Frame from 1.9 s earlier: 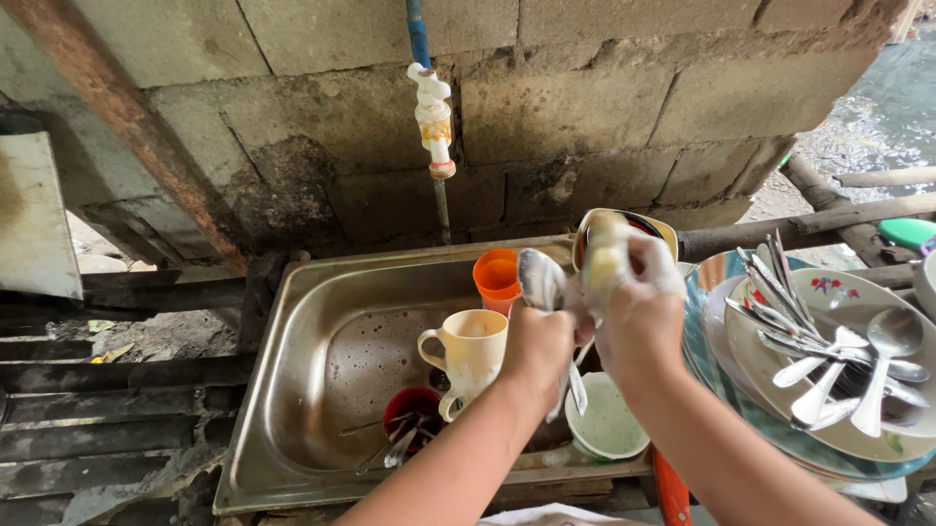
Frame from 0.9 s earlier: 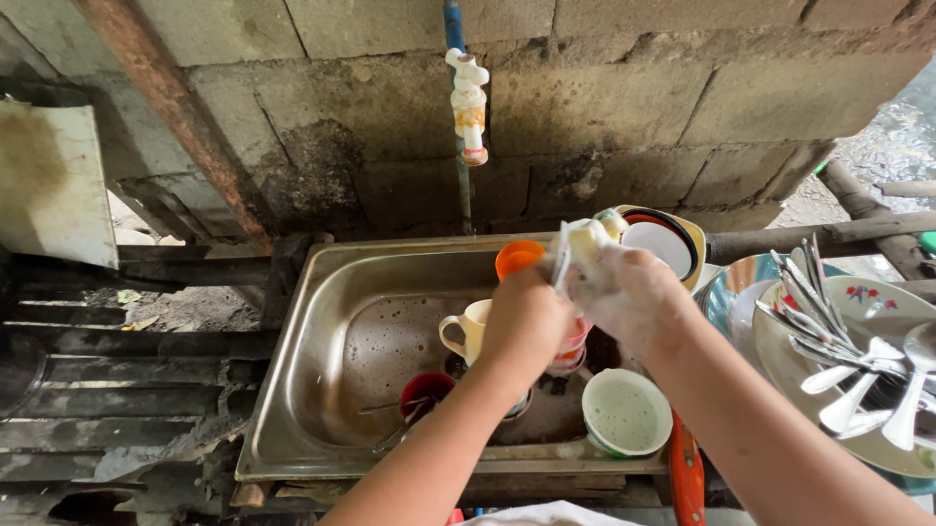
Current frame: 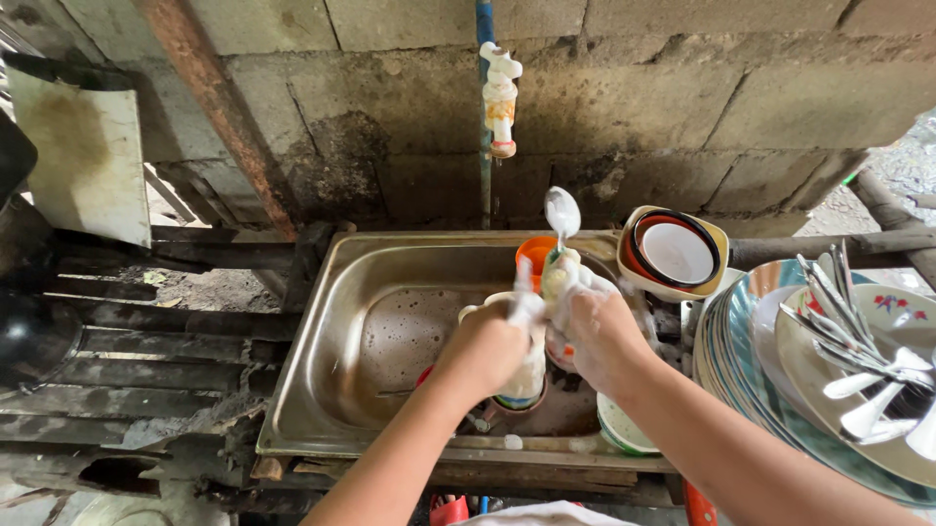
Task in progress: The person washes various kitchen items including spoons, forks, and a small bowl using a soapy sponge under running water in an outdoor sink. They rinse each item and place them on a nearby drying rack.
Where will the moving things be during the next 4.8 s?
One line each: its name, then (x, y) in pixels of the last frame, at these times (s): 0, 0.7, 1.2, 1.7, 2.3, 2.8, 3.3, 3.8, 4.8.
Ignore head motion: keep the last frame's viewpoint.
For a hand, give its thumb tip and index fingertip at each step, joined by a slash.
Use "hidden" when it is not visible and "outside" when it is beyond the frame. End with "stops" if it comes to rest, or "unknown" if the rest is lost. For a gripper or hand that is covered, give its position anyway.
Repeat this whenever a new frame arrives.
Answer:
yellow and green sponge: (562, 273) (507, 345) (599, 332) (631, 391) (640, 358) (597, 222) (591, 211) (587, 199) (565, 219)
metal spoon and fork bunch: (556, 248) (395, 306) (431, 404) hidden hidden hidden hidden hidden hidden
metal cutlery bunch: hidden hidden hidden (402, 398) (473, 289) (577, 282) (587, 275) (579, 252) (524, 254)
left hand: (525, 317)/(524, 323) (412, 282)/(415, 302) (447, 385)/(435, 375) (428, 351)/(434, 354) (473, 277)/(487, 263) (573, 268)/(580, 260) (578, 258)/(593, 250) (579, 251)/(589, 250) (543, 269)/(559, 258)
right hand: (560, 305)/(544, 288) (507, 357)/(492, 344) (605, 315)/(587, 319) (649, 405)/(625, 387) (646, 371)/(647, 370) (602, 230)/(583, 228) (598, 230)/(584, 229) (589, 221)/(582, 217) (584, 249)/(569, 227)

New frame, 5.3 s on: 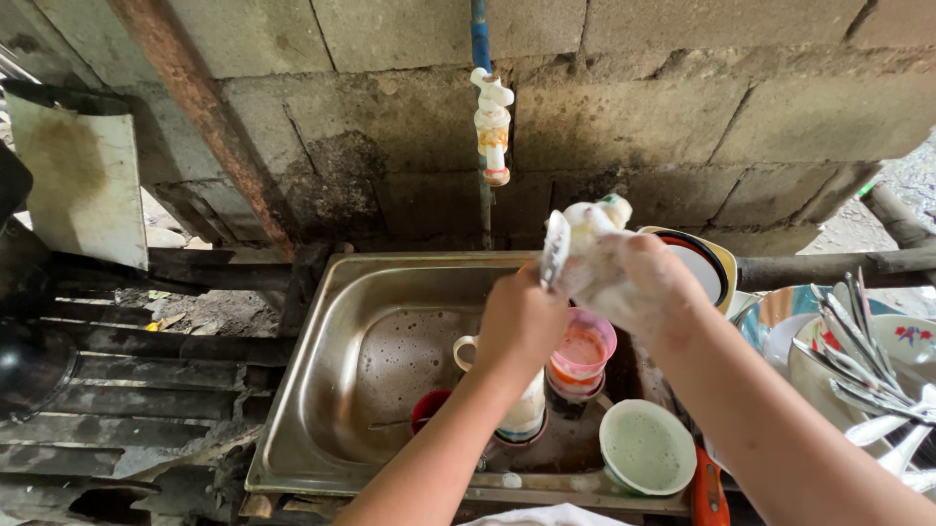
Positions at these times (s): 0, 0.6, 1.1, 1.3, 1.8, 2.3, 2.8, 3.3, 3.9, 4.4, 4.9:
yellow and green sponge: (592, 226) (569, 272) (537, 338) (565, 340) (547, 278) (562, 256) (546, 262) (587, 244) (623, 236) (614, 246) (606, 260)
metal cutlery bunch: (554, 260) (572, 261) (503, 264) (485, 283) (503, 288) (518, 306) (507, 308) (523, 279) (564, 321) (557, 321) (567, 315)
left hand: (561, 277)/(560, 291) (559, 322)/(557, 338) (512, 274)/(528, 269) (496, 284)/(511, 273) (534, 318)/(547, 308) (547, 317)/(563, 306) (544, 304)/(548, 298) (560, 289)/(557, 302) (582, 332)/(581, 357) (574, 335)/(570, 367) (566, 344)/(567, 375)
right hand: (597, 240)/(580, 222) (594, 273)/(579, 260) (535, 337)/(520, 331) (571, 338)/(555, 349) (564, 312)/(548, 296) (571, 278)/(566, 243) (560, 296)/(541, 262) (558, 287)/(558, 295) (629, 224)/(621, 223) (610, 220)/(600, 238) (605, 238)/(590, 254)

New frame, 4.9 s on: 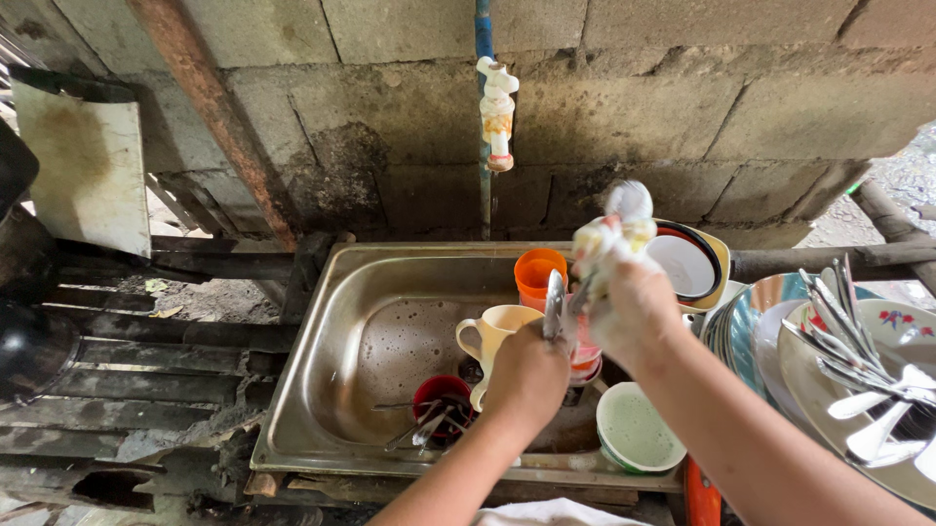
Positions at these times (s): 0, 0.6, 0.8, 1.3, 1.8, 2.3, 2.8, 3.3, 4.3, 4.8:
yellow and green sponge: (607, 245) (523, 323) (531, 345) (499, 281) (495, 281) (502, 276) (559, 265) (574, 269) (501, 251) (557, 235)
metal cutlery bunch: (567, 300) (490, 255) (444, 274) (454, 295) (439, 298) (414, 298) (431, 390) hidden hidden hidden
metal spoon: hidden hidden hidden hidden hidden hidden hidden hidden (483, 276) (536, 289)
left hand: (567, 327)/(567, 359) (503, 262)/(523, 275) (449, 256)/(467, 265) (488, 317)/(501, 308) (473, 298)/(476, 307) (440, 307)/(441, 319) (418, 382)/(420, 384) (420, 369)/(420, 367) (485, 293)/(508, 281) (534, 309)/(526, 315)
right hand: (606, 223)/(590, 239) (511, 292)/(497, 317) (527, 323)/(517, 331) (515, 306)/(488, 280) (510, 254)/(496, 254) (498, 262)/(491, 266) (571, 239)/(554, 242) (598, 242)/(575, 240) (520, 277)/(501, 242) (564, 234)/(553, 222)

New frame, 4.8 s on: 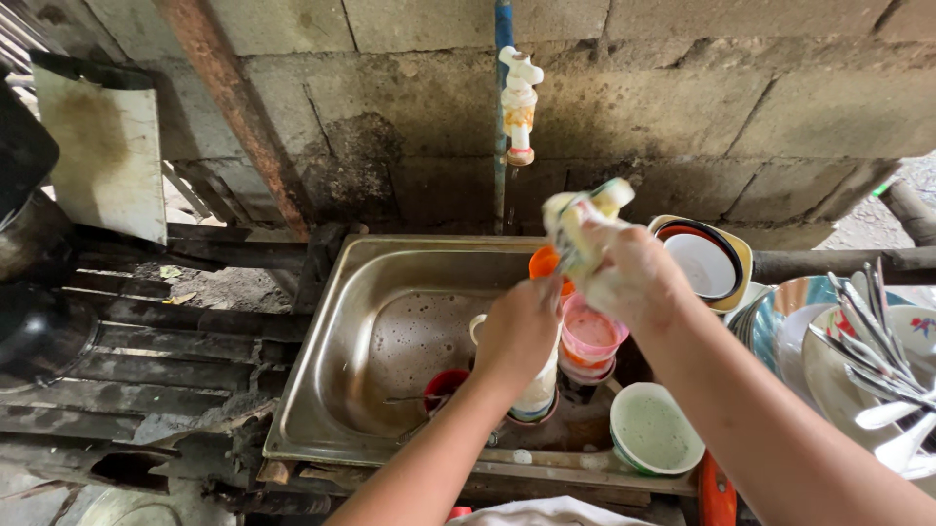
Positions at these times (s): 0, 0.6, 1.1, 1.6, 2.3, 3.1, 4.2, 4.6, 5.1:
yellow and green sponge: (581, 226) (588, 254) (603, 336) (644, 418) (674, 357) (665, 280) (626, 256) (657, 254) (577, 285)
metal spoon: (557, 281) (615, 219) (568, 251) (616, 316) (612, 371) (613, 321) (607, 301) (619, 312) (568, 250)
left hand: (554, 301)/(546, 307) (576, 292)/(580, 325) (583, 251)/(596, 263) (613, 342)/(622, 348) (606, 389)/(619, 381) (623, 320)/(640, 305) (612, 298)/(604, 314) (606, 334)/(598, 352) (576, 277)/(595, 299)
right hand: (588, 226)/(577, 213) (584, 272)/(581, 252) (609, 351)/(594, 336) (683, 435)/(662, 420) (684, 371)/(680, 362) (654, 283)/(649, 264) (631, 264)/(619, 253) (673, 220)/(652, 230) (587, 280)/(570, 290)

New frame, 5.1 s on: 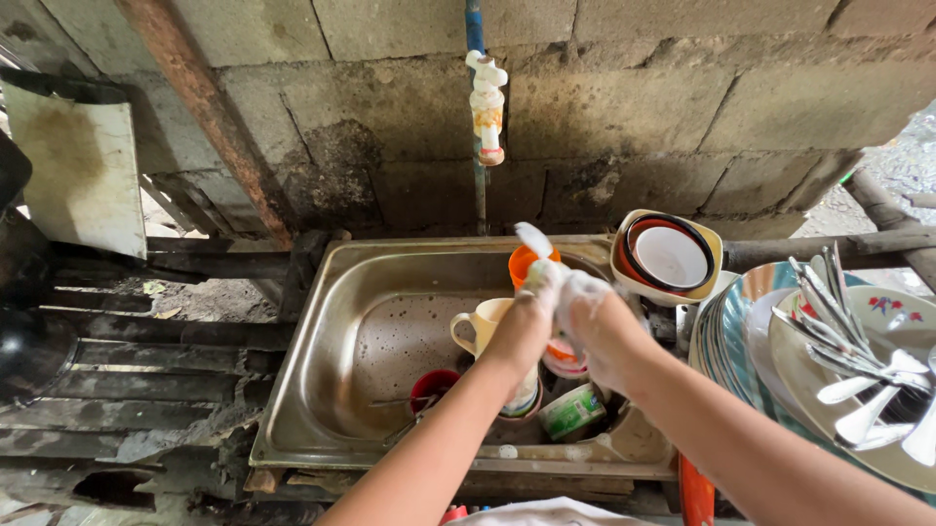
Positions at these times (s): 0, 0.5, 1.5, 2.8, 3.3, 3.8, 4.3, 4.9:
yellow and green sponge: (547, 285) (556, 291) (553, 258) (489, 352) (569, 375) (589, 373) (563, 408) (603, 332)
green and white plastic tub: (573, 412) (573, 412) (573, 412) (573, 412) (573, 412) (573, 412) (560, 421) (577, 348)
metal spoon: (538, 251) (486, 280) (533, 307) (430, 288) (426, 367) (425, 417) hidden hidden
left hand: (546, 277)/(567, 298) (486, 292)/(506, 274) (540, 307)/(536, 312) (428, 278)/(449, 291) (416, 382)/(411, 382) (434, 395)/(434, 382) (447, 357)/(437, 358) (450, 152)/(425, 131)
right hand: (556, 279)/(541, 291) (566, 303)/(549, 299) (557, 258)/(549, 255) (499, 355)/(479, 351) (599, 391)/(552, 377) (602, 385)/(579, 373) (572, 410)/(560, 405) (594, 332)/(603, 338)

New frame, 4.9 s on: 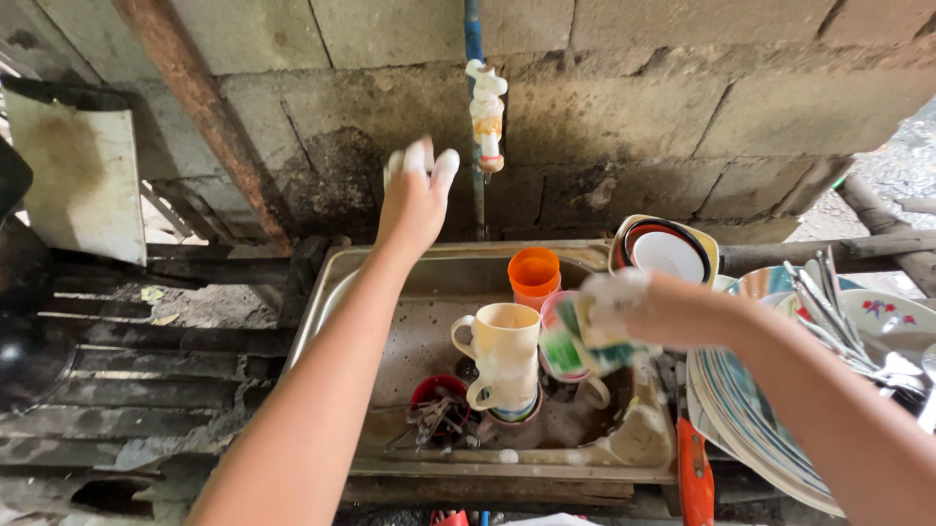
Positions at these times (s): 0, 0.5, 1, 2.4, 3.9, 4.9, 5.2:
yellow and green sponge: (600, 333) (526, 245) (510, 238) (532, 244) (647, 404) (642, 406) (706, 351)
green and white plastic tub: (570, 345) (511, 226) (499, 209) (522, 212) (645, 422) (642, 441) (644, 440)
left hand: (450, 156)/(425, 136) (496, 99)/(501, 81) (518, 88)/(487, 70) (513, 90)/(487, 96) (613, 405)/(605, 402) (609, 394)/(630, 401) (620, 398)/(617, 398)
right hand: (591, 333)/(600, 339) (537, 257)/(534, 244) (524, 248)/(528, 234) (546, 259)/(549, 238) (665, 420)/(661, 419) (678, 425)/(661, 423) (719, 355)/(716, 356)

